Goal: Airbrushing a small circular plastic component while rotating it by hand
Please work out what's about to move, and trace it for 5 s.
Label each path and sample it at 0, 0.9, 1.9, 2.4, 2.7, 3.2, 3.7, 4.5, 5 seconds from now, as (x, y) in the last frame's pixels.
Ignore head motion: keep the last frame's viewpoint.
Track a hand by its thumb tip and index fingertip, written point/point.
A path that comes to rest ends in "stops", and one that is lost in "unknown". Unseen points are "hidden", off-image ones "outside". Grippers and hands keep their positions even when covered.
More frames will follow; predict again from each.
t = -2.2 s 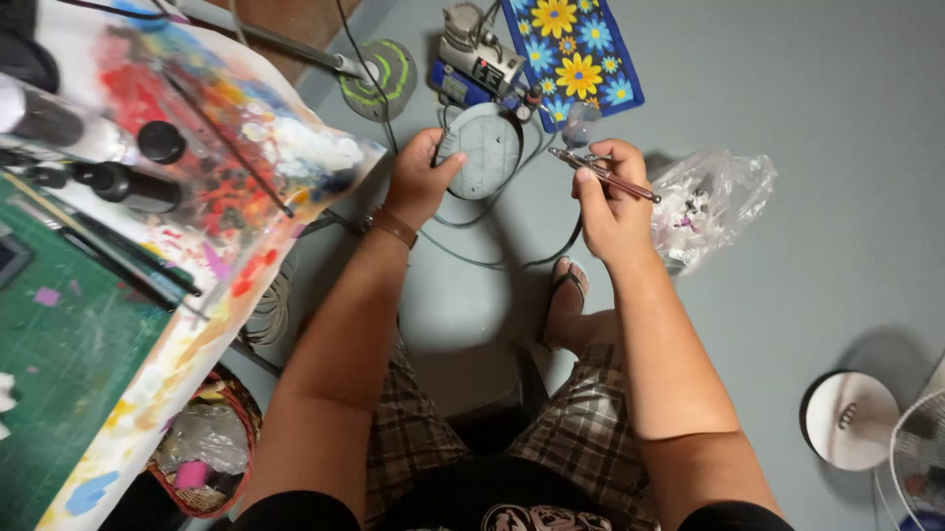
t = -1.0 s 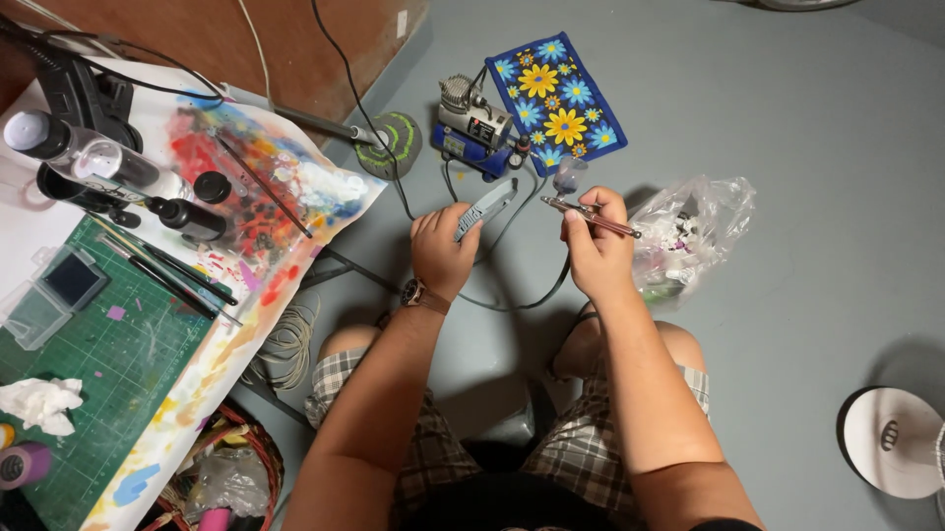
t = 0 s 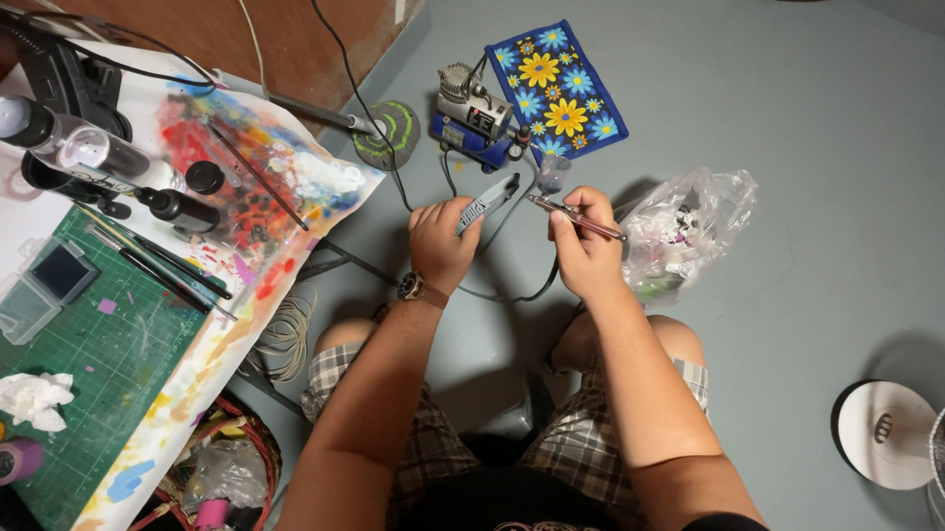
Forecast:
airbrush with red handle and paint cup: (576, 217) (582, 213) (577, 214) (599, 209) (609, 202) (610, 198) (613, 199) (609, 200) (604, 205)
left hand: (481, 214)/(469, 201) (481, 215)/(469, 201) (483, 217)/(471, 202) (481, 219)/(470, 204) (478, 216)/(473, 207) (463, 203)/(459, 200) (472, 218)/(460, 207) stops
right hand: (558, 212)/(565, 202) (566, 207)/(574, 196) (560, 211)/(573, 196) (580, 203)/(595, 189) (593, 197)/(599, 190) (595, 195)/(601, 186) (599, 195)/(606, 188) (596, 198)/(599, 179) (591, 200)/(600, 189)

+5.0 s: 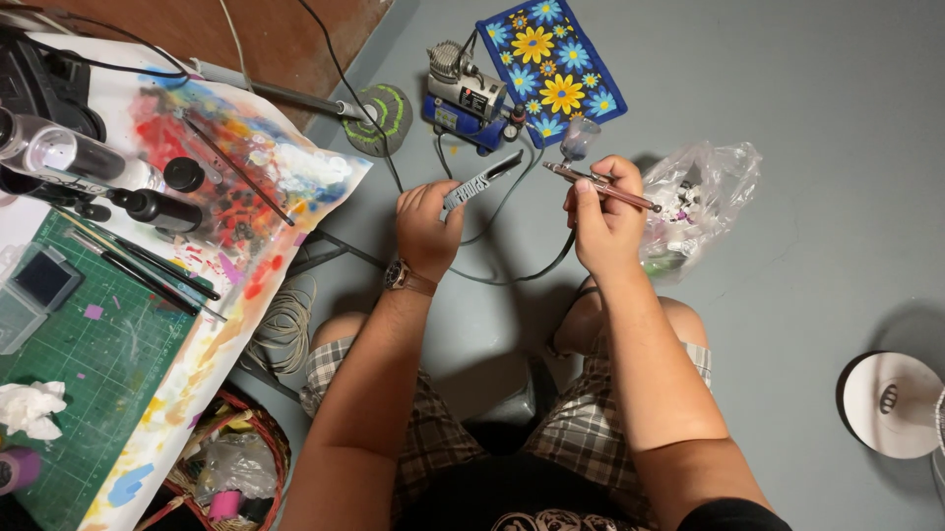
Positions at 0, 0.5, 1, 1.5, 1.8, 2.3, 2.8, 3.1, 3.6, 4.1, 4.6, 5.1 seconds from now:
round gray plastic base with black rim: (481, 180) (485, 183) (486, 186) (485, 185) (485, 185) (486, 188) (487, 187) (485, 182) (499, 196) (476, 180) (465, 178) (462, 185)
airbrush with red handle and paint cup: (600, 186) (585, 196) (577, 199) (597, 186) (600, 184) (578, 196) (568, 201) (577, 197) (593, 187) (633, 176) (626, 176) (623, 178)
left hand: (461, 197)/(457, 186) (464, 199)/(459, 187) (462, 202)/(460, 187) (460, 202)/(460, 188) (460, 203)/(460, 187) (460, 206)/(462, 187) (459, 204)/(462, 188) (464, 204)/(458, 188) (481, 216)/(474, 200) (463, 197)/(459, 188) (448, 189)/(449, 189) (449, 200)/(437, 205)
right hand: (586, 182)/(595, 169) (569, 192)/(578, 180) (561, 195)/(570, 183) (582, 184)/(593, 170) (586, 179)/(596, 166) (564, 192)/(573, 180) (549, 198)/(558, 186) (561, 193)/(572, 172) (578, 185)/(585, 177) (614, 171)/(625, 161) (607, 171)/(624, 151) (603, 173)/(613, 153)

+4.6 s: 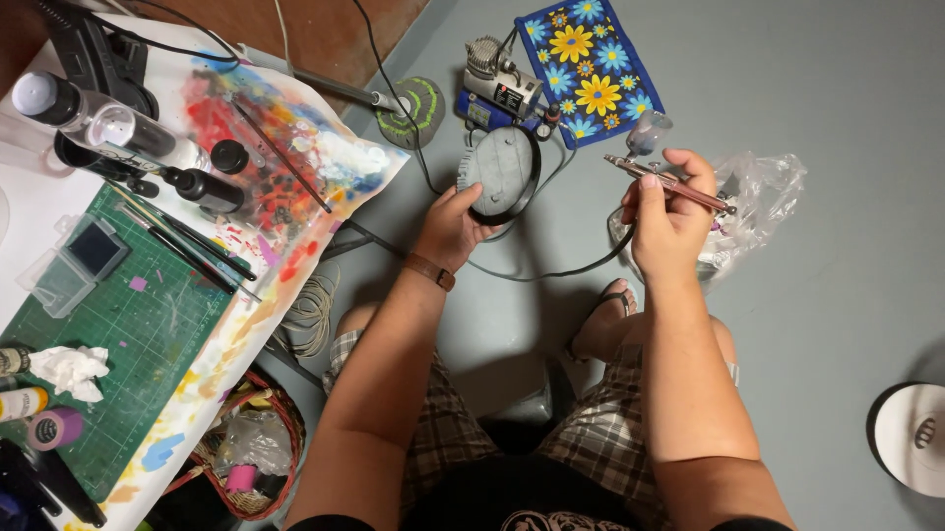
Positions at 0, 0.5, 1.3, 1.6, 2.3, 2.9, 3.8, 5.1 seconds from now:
round gray plastic base with black rim: (501, 176) (496, 182) (502, 190) (506, 192) (502, 182) (525, 230) (527, 193) (489, 176)
airbrush with red handle and paint cup: (669, 183) (665, 184) (654, 186) (655, 185) (649, 186) (610, 198) (615, 192) (611, 207)
left hand: (483, 185)/(483, 186) (482, 196)/(469, 201) (481, 191)/(479, 178) (484, 198)/(480, 180) (476, 188)/(474, 176) (499, 222)/(511, 205) (518, 206)/(508, 188) (474, 172)/(475, 162)
right hand: (649, 176)/(669, 157) (645, 178)/(657, 158) (635, 181)/(646, 162) (637, 180)/(648, 161) (631, 182)/(640, 162) (559, 227)/(584, 198) (565, 208)/(599, 179) (594, 205)/(600, 184)

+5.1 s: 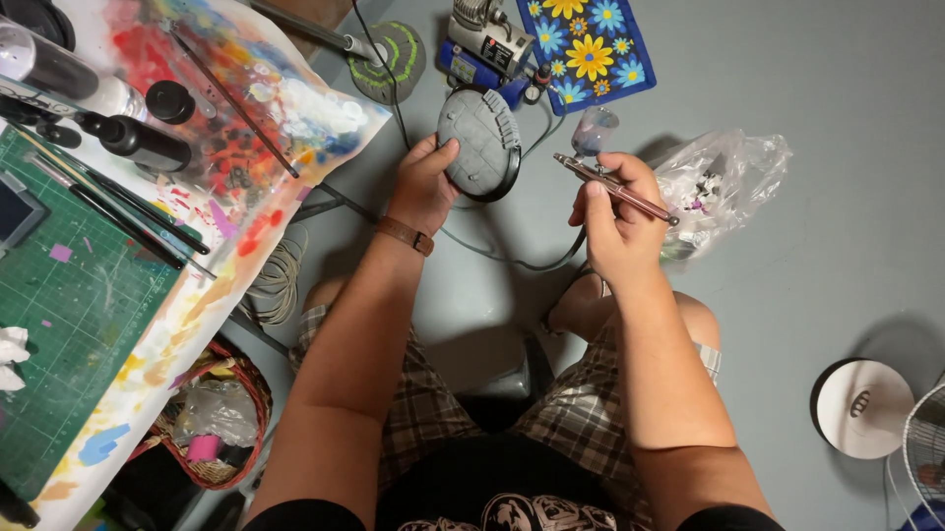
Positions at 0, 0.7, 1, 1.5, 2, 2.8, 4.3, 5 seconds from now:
airbrush with red handle and paint cup: (614, 187) (595, 191) (594, 190) (583, 192) stops
left hand: (462, 138)/(463, 126) (465, 138)/(463, 135) (464, 141)/(460, 137) (462, 137)/(452, 141) stops
right hand: (597, 184)/(604, 160) (580, 186)/(587, 170) (577, 185)/(585, 171) (568, 187)/(576, 174) stops

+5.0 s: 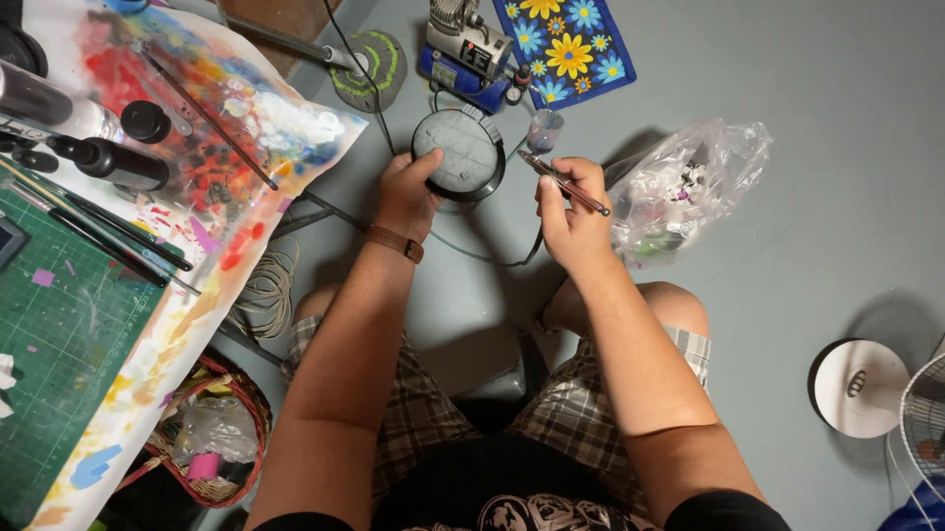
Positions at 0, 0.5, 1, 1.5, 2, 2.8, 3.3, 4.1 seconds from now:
right hand: (549, 179)/(557, 167) (553, 176)/(561, 164) (552, 176)/(560, 164) (554, 175)/(563, 165) (558, 174)/(567, 163) (559, 175)/(569, 163) stops

